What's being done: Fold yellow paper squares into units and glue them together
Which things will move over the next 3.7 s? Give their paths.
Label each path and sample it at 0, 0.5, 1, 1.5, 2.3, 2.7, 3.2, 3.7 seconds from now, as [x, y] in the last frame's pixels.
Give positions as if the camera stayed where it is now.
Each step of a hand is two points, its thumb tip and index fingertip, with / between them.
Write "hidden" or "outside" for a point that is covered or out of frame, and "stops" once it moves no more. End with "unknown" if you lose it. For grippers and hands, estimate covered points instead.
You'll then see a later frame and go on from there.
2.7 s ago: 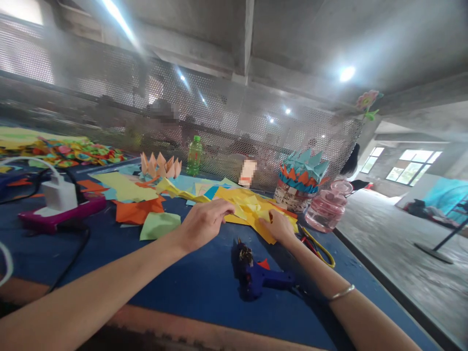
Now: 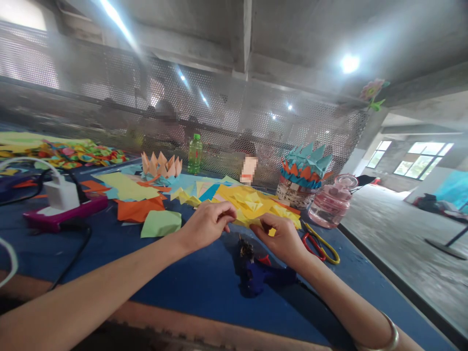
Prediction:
chain of glued yellow paper units: [197, 202] [197, 203] [196, 203] [197, 202] [199, 202] [203, 204] [212, 201] [211, 201]
folded yellow paper unit: [257, 224] [253, 225] [250, 227] [251, 227] [252, 228] [250, 232] stops
left hand: [231, 217]/[234, 222] [230, 218]/[233, 223] [229, 219]/[232, 223] [229, 220]/[233, 224] [239, 226]/[246, 214] [240, 229]/[246, 227] [239, 228]/[241, 234] [238, 227]/[241, 234]
right hand: [253, 224]/[269, 236] [251, 227]/[258, 235] [249, 229]/[253, 233] [248, 231]/[247, 224] [249, 231]/[250, 234] [247, 233]/[248, 237] stops

